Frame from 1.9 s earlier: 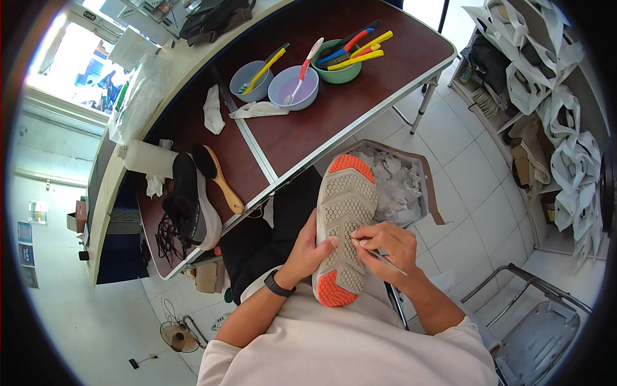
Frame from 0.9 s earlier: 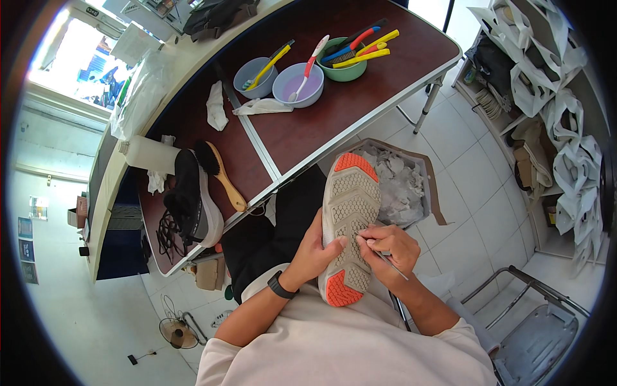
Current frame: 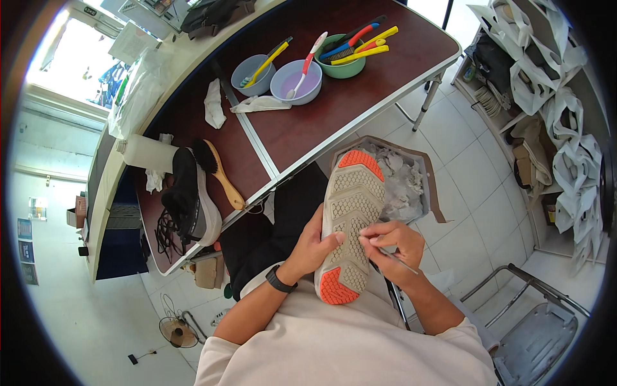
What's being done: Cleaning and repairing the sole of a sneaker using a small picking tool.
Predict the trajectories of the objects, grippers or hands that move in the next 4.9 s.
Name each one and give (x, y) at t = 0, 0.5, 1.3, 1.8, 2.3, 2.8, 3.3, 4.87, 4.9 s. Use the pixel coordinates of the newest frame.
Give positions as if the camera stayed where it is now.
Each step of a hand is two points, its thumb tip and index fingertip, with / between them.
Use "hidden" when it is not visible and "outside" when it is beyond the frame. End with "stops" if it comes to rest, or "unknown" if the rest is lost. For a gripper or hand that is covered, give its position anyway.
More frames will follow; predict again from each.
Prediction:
right hand: (362, 240)/(377, 243) (358, 248)/(372, 252) (358, 247)/(373, 250) (360, 241)/(376, 246) (361, 242)/(373, 246) (356, 245)/(371, 248) (360, 241)/(377, 245) (363, 255)/(374, 254) (363, 255)/(374, 255)

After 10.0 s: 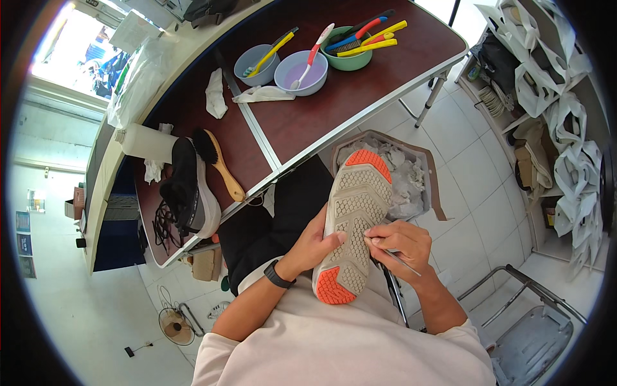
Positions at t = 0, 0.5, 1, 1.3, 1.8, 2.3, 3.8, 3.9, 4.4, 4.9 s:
left hand: (344, 236)/(345, 198) (345, 233)/(345, 198) (337, 227)/(340, 196) (337, 227)/(341, 197) (334, 221)/(340, 196) (339, 226)/(342, 197) stops
right hand: (369, 243)/(380, 245) (374, 232)/(386, 236) (371, 249)/(382, 252) (371, 247)/(379, 249) (369, 253)/(380, 253) (370, 248)/(378, 251) (370, 259)/(381, 260) stops

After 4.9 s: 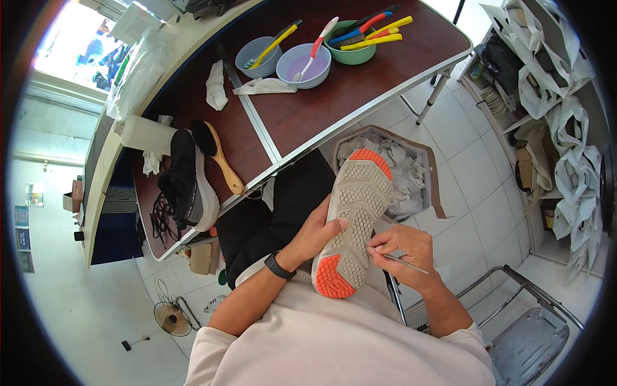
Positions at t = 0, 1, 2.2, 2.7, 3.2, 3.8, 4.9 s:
thin metal picking tool: (399, 261) (398, 262) (403, 256) (397, 259) (395, 260) (404, 258) (406, 247)
right hand: (372, 252)/(385, 254) (368, 251)/(381, 252) (377, 239)/(389, 243) (369, 245)/(382, 248) (370, 240)/(382, 246) (378, 233)/(390, 239) (377, 237)/(393, 239)

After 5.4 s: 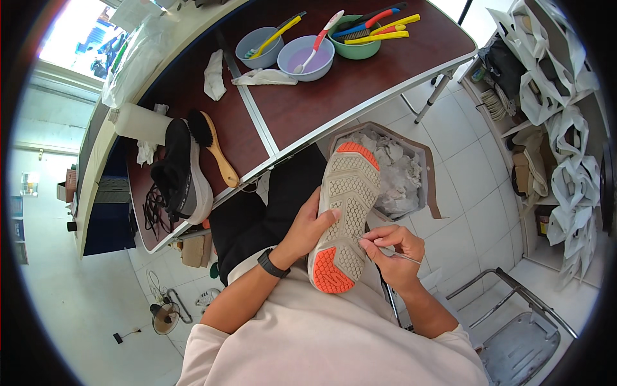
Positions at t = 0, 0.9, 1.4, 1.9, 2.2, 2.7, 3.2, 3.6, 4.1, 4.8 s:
thin metal picking tool: (394, 253) (395, 254) (390, 265) stops
left hand: (337, 211)/(340, 188) (338, 215)/(340, 186) (339, 213)/(340, 186) (338, 214)/(341, 187) (338, 216)/(340, 186) (339, 216)/(341, 187) (339, 218)/(341, 188) (341, 219)/(342, 188) stops

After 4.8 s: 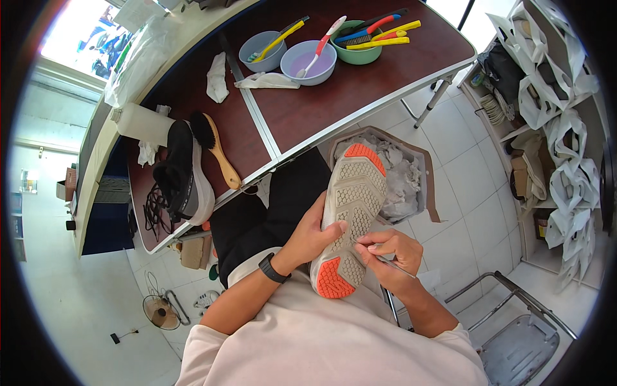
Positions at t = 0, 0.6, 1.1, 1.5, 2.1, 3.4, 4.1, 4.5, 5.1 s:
right hand: (358, 247)/(375, 252) (360, 242)/(375, 248) (360, 248)/(375, 253) (360, 244)/(374, 249) (361, 241)/(376, 247) stops

